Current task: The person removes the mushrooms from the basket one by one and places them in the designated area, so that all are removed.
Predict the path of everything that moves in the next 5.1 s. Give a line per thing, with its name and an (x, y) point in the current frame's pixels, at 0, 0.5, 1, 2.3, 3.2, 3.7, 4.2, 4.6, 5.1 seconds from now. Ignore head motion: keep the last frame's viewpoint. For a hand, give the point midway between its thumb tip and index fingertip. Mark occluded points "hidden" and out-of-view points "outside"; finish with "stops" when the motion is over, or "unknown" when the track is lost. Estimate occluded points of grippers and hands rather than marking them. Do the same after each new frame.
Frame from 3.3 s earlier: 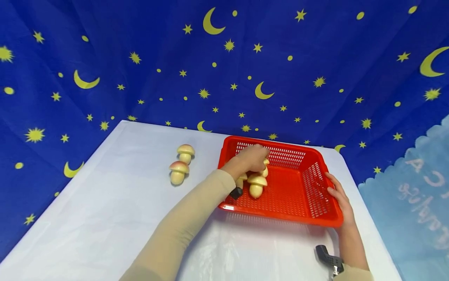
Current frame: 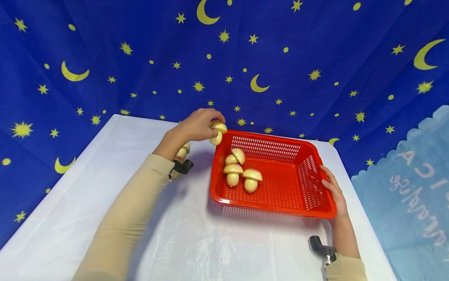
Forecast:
cream toy mushroom with reddish cap: (217, 133) (199, 132) (187, 130) (166, 142) (165, 147) stops
left hand: (218, 128) (201, 129) (189, 128) (166, 138) (165, 143) (166, 142) (168, 138) (177, 130) (196, 126)

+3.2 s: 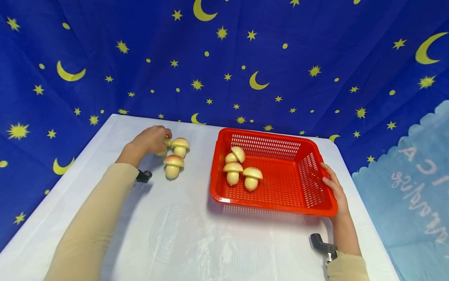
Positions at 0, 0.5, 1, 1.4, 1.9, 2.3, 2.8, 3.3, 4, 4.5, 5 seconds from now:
left hand: (164, 142) (164, 141) (167, 137) (176, 129) (195, 125) (209, 129) (229, 133) (249, 149) (259, 159) (265, 169) (261, 177)

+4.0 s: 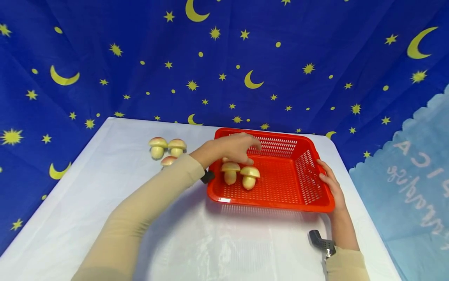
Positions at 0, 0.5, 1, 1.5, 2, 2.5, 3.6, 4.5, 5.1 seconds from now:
cream toy mushroom with reddish cap: (249, 177) (249, 177) (251, 178) (253, 175) (257, 167) (251, 162) (243, 157) (231, 151) (222, 149)
left hand: (256, 158) (262, 167) (258, 176) (259, 174) (263, 164) (256, 159) (247, 152) (235, 146) (225, 143)

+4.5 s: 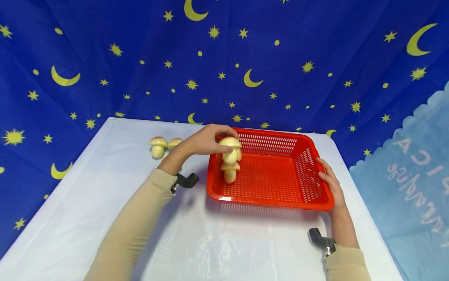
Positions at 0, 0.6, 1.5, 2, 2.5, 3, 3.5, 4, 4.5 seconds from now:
cream toy mushroom with reddish cap: (230, 150) (221, 148) (197, 146) (188, 146) (179, 148) (164, 149) (154, 155) (153, 158) (154, 163)
left hand: (234, 144) (224, 142) (198, 139) (191, 140) (180, 142) (165, 144) (156, 151) (155, 155) (156, 160)

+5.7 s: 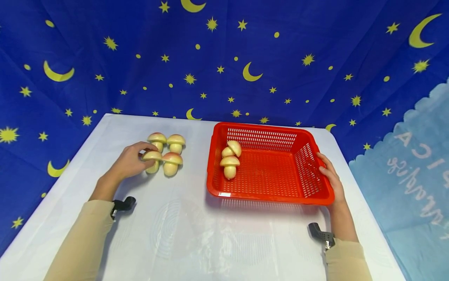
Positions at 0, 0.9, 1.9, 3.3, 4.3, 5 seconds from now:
left hand: (153, 156) (152, 154) (182, 135) (228, 130) (247, 138) (240, 147)

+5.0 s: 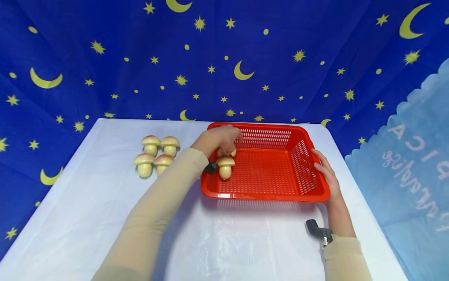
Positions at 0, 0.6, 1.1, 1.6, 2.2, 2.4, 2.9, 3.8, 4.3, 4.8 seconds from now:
cream toy mushroom with reddish cap: (228, 151) (229, 152) (232, 150) (233, 146) (234, 145) (234, 143) (229, 141) (219, 136) (216, 133) (210, 132)
left hand: (233, 146) (230, 149) (234, 145) (234, 142) (235, 141) (235, 140) (231, 136) (220, 131) (214, 128) (206, 128)

